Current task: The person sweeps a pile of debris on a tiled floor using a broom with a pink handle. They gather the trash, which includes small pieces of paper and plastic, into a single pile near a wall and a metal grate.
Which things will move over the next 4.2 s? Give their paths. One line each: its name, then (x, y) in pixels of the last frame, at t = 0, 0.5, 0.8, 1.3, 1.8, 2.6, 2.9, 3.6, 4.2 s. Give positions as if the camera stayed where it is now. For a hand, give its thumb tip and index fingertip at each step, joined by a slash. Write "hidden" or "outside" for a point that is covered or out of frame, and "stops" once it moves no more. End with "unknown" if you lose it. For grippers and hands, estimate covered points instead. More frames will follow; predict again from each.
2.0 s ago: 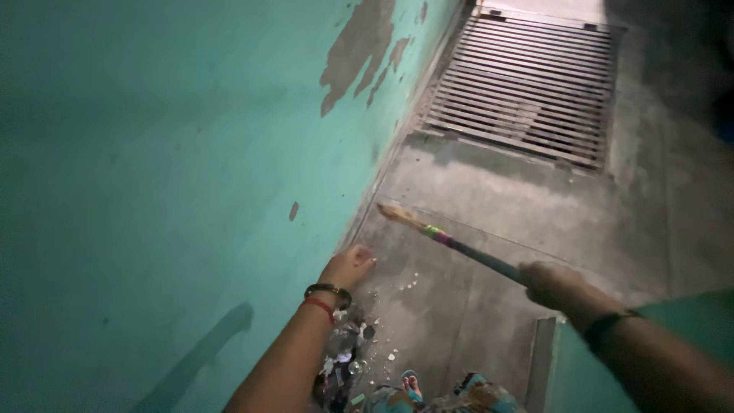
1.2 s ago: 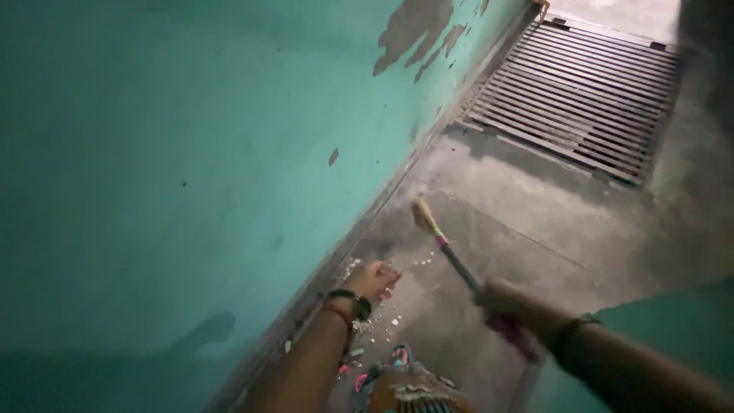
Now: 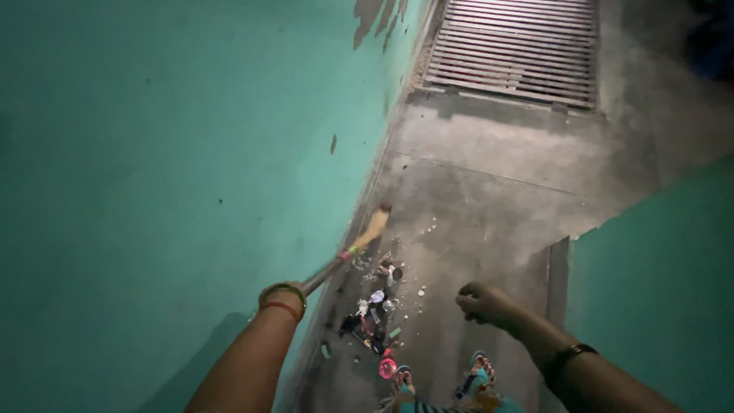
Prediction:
grass broom with pink-tipped handle: (333, 267) (351, 271) (334, 251) (375, 248) (371, 241) (356, 233) (382, 255) (389, 225) (428, 254)
left hand: (301, 289)/(292, 294) (298, 299)/(298, 288) (299, 273)/(298, 276) (323, 273)/(327, 261) (344, 268)/(342, 257) (323, 258)/(322, 253) (329, 267)/(334, 265) (359, 247)/(361, 244) (362, 260)/(381, 250)
right hand: (457, 299)/(458, 299) (472, 290)/(472, 290) (491, 300)/(491, 302) (509, 299)/(507, 302) (527, 316)/(527, 320) (519, 303)/(520, 307) (500, 294)/(500, 299) (556, 348)/(554, 352) (546, 328)/(548, 332)

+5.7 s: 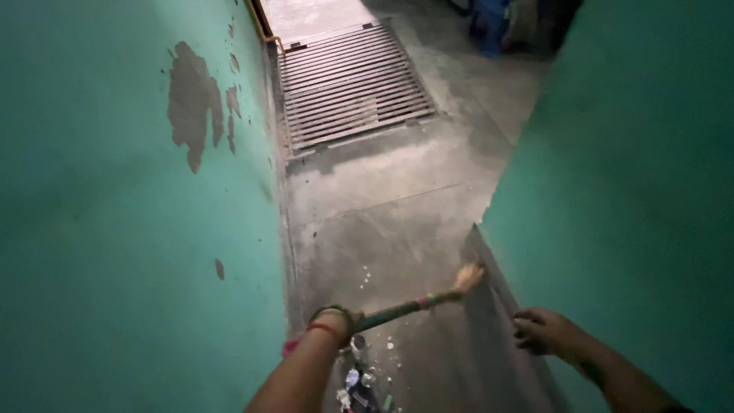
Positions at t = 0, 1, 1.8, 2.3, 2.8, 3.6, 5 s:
grass broom with pink-tipped handle: (396, 312) (444, 331) (508, 326) (492, 343) (468, 337) (444, 319) (514, 345)
left hand: (351, 330)/(344, 324) (465, 364)/(466, 368) (382, 390)/(350, 367) (338, 368)/(303, 350) (320, 367)/(287, 355) (287, 362)/(280, 352) (342, 361)/(338, 354)
right hand: (518, 316)/(519, 318) (521, 383)/(512, 394) (573, 373)/(581, 372) (565, 315)/(578, 332) (525, 320)/(532, 324) (510, 298)/(510, 295) (596, 368)/(578, 350)

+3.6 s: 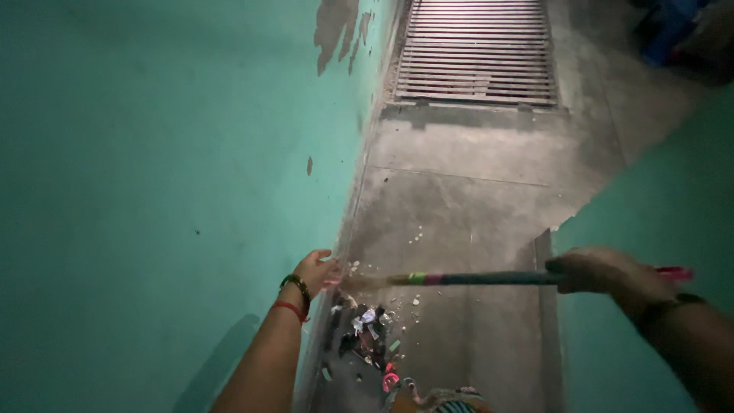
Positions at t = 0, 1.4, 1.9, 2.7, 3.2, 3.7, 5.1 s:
grass broom with pink-tipped handle: (482, 278) (540, 328) (568, 317) (571, 319) (570, 392) outside outside
left hand: (334, 259)/(330, 251) (378, 277)/(375, 273) (405, 295)/(398, 287) (431, 335)/(423, 321) (450, 349)/(445, 331) (449, 351)/(449, 338) (463, 400)/(462, 384)
right hand: (556, 282)/(557, 279) (617, 378)/(606, 358) (644, 380)/(643, 373) (605, 358)/(600, 391) outside outside outside

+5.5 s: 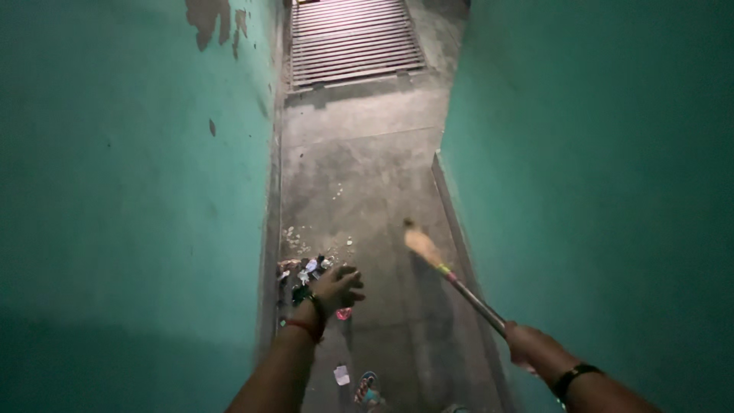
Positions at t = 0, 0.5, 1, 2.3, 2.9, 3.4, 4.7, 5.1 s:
grass broom with pink-tipped handle: (470, 298) (477, 257) (412, 261) (421, 216) (393, 180) (364, 191) (377, 187) (380, 210)
left hand: (354, 274)/(357, 270) (346, 249)/(348, 247) (312, 245)/(316, 241) (283, 215)/(286, 214) (281, 225)/(279, 226) (265, 268)/(265, 269) (268, 242)/(269, 248) (271, 244)/(270, 248)
right hand: (519, 352)/(514, 325) (515, 315)/(517, 304) (487, 305)/(472, 288) (465, 244)/(465, 237) (434, 184)/(446, 189) (406, 190)/(394, 185) (422, 176)/(420, 176) (423, 195)/(410, 194)

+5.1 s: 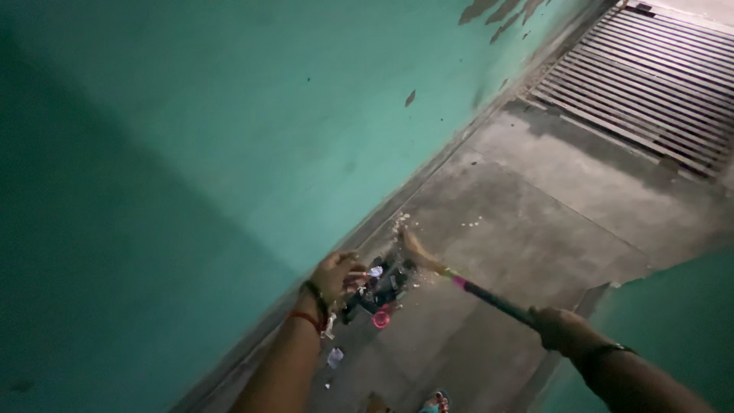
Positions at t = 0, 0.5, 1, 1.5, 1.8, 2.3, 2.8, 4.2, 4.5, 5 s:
grass broom with pink-tipped handle: (487, 297) (457, 358) (523, 321) (490, 340) (494, 339) (521, 339) (537, 366) (556, 322) (508, 320) (544, 248)
pile of paper and plastic debris: (376, 290) (358, 341) (353, 349) (359, 344) (348, 356) (352, 330) stops
left hand: (354, 259)/(355, 255) (336, 285)/(341, 281) (337, 297)/(342, 292) (346, 302)/(351, 298) (346, 300)/(350, 297) (348, 300)/(354, 296) (346, 300)/(352, 298) (325, 294)/(329, 290) (346, 271)/(349, 267) (350, 252)/(351, 252)
right hand: (543, 333)/(532, 315) (538, 380)/(512, 358) (582, 369)/(581, 360) (551, 385)/(555, 382) (578, 381)/(572, 368) (604, 387)/(605, 388) (600, 412)/(604, 410) (588, 375)/(598, 372) (590, 348)/(586, 338) (586, 285)/(587, 276)

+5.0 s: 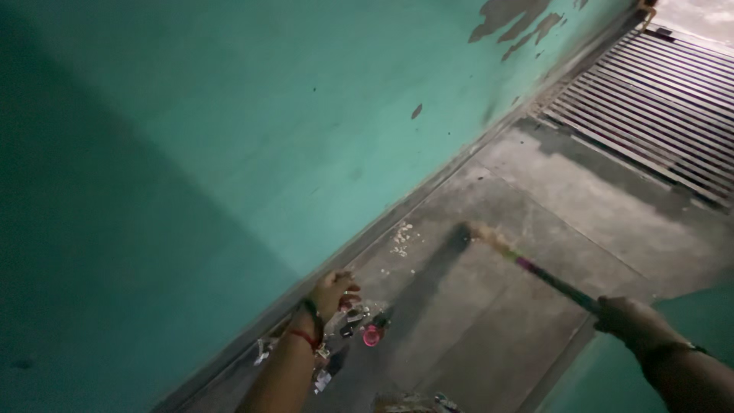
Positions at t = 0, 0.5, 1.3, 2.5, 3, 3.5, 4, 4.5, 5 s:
grass broom with pink-tipped handle: (550, 280) (520, 262) (492, 269) (493, 236) (458, 281) (494, 263) (500, 268) (612, 235) (548, 226)
left hand: (349, 276)/(351, 275) (366, 261)/(365, 261) (348, 271)/(349, 271) (326, 277)/(331, 284) (319, 278)/(322, 282) (317, 272)/(321, 268) (339, 264)/(341, 259) (375, 230)/(374, 230) (434, 199)/(429, 200)
right hand: (592, 323)/(594, 313) (580, 290)/(581, 284) (559, 281)/(549, 271) (543, 254)/(541, 246) (519, 286)/(517, 280) (548, 287)/(548, 264) (559, 299)/(569, 295) (636, 270)/(641, 265) (619, 236)/(620, 239)

